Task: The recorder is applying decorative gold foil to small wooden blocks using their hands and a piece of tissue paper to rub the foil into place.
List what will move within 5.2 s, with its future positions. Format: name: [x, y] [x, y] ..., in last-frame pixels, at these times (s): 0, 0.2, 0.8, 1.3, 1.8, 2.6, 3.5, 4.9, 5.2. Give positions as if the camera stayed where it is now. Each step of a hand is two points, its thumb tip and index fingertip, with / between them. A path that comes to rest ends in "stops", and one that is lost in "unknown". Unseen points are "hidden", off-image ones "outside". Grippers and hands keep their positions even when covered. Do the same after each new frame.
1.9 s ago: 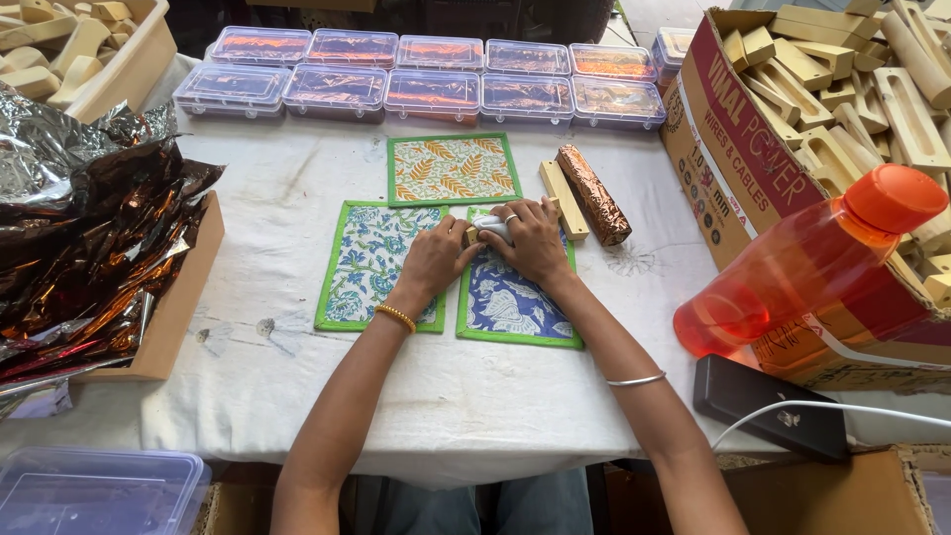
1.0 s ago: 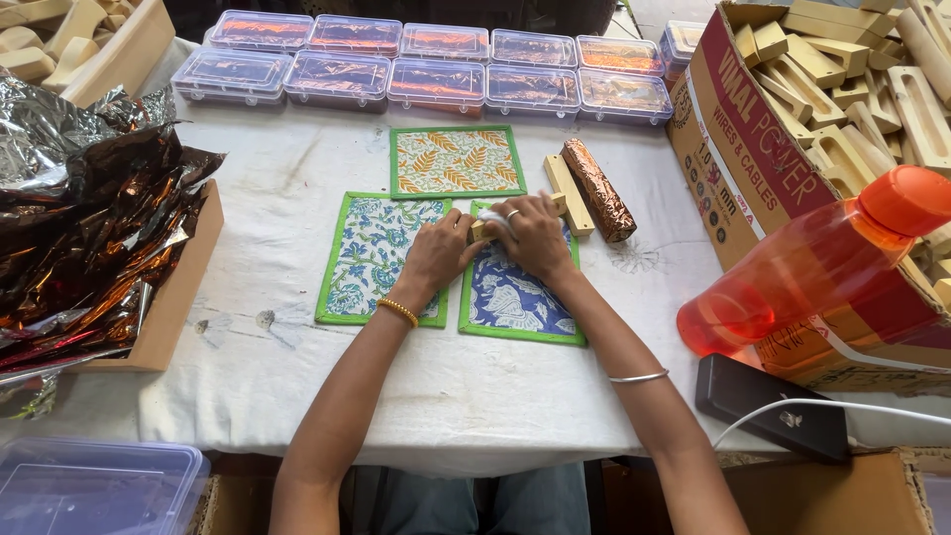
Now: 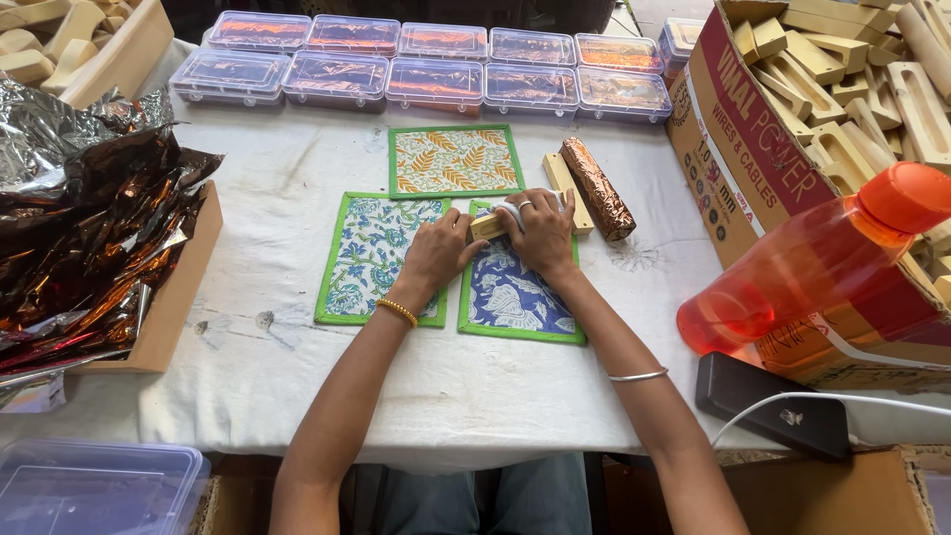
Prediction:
white tissue wad: [513, 210] [499, 214] [498, 216] [499, 215] [505, 213] [492, 217] [509, 212] [493, 218] [493, 216]
right hand: [497, 212]/[509, 201] [491, 219]/[501, 206] [491, 220]/[500, 207] [491, 219]/[502, 207] [491, 216]/[501, 205] [487, 224]/[492, 207] [499, 214]/[508, 202] [486, 228]/[495, 209] [486, 226]/[496, 209]

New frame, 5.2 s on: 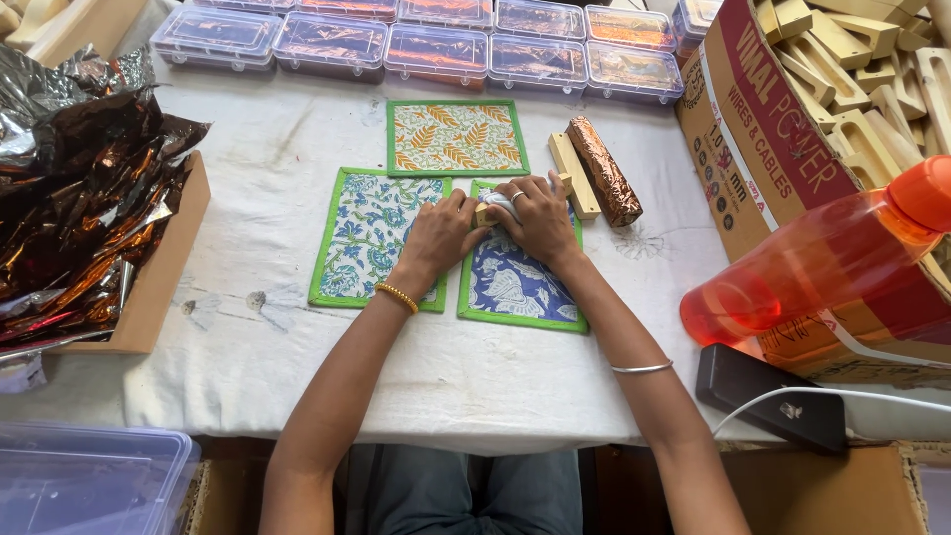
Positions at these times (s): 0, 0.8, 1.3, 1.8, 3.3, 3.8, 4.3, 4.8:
white tissue wad: [496, 199] [494, 200] [492, 195] [533, 176] hidden hidden [490, 205] [501, 202]
left hand: [487, 233]/[474, 206] [481, 233]/[470, 208] [475, 212]/[469, 196] [482, 234]/[475, 201] [474, 227]/[465, 189] stops
right hand: [488, 209]/[499, 191] [496, 201]/[494, 186] [495, 197]/[490, 181] [520, 182]/[529, 173] [478, 202]/[475, 187] [476, 204]/[476, 192] [495, 206]/[492, 201] [492, 201]/[498, 196]

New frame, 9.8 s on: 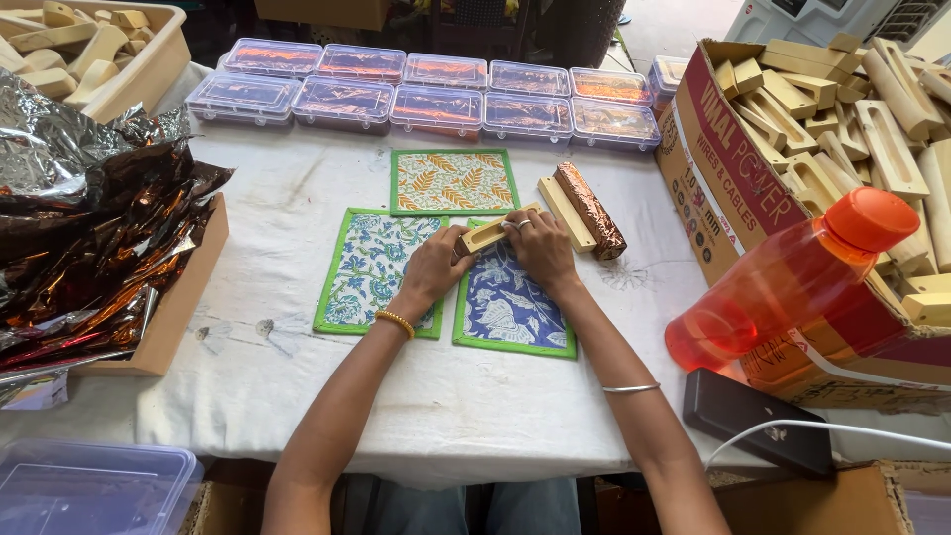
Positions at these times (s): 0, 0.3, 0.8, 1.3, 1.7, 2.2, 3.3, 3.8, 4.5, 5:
left hand: [473, 260]/[466, 234] [472, 260]/[465, 228] [481, 257]/[476, 234] [478, 247]/[469, 236] [476, 246]/[467, 238] [478, 247]/[469, 237] [479, 248]/[470, 238] [478, 246]/[470, 240] stops
right hand: [503, 228]/[510, 223] [487, 239]/[493, 229] [489, 233]/[495, 225] [492, 232]/[497, 220] [489, 232]/[494, 217] [489, 234]/[492, 220] [487, 238]/[492, 222] [484, 238]/[486, 220] stops

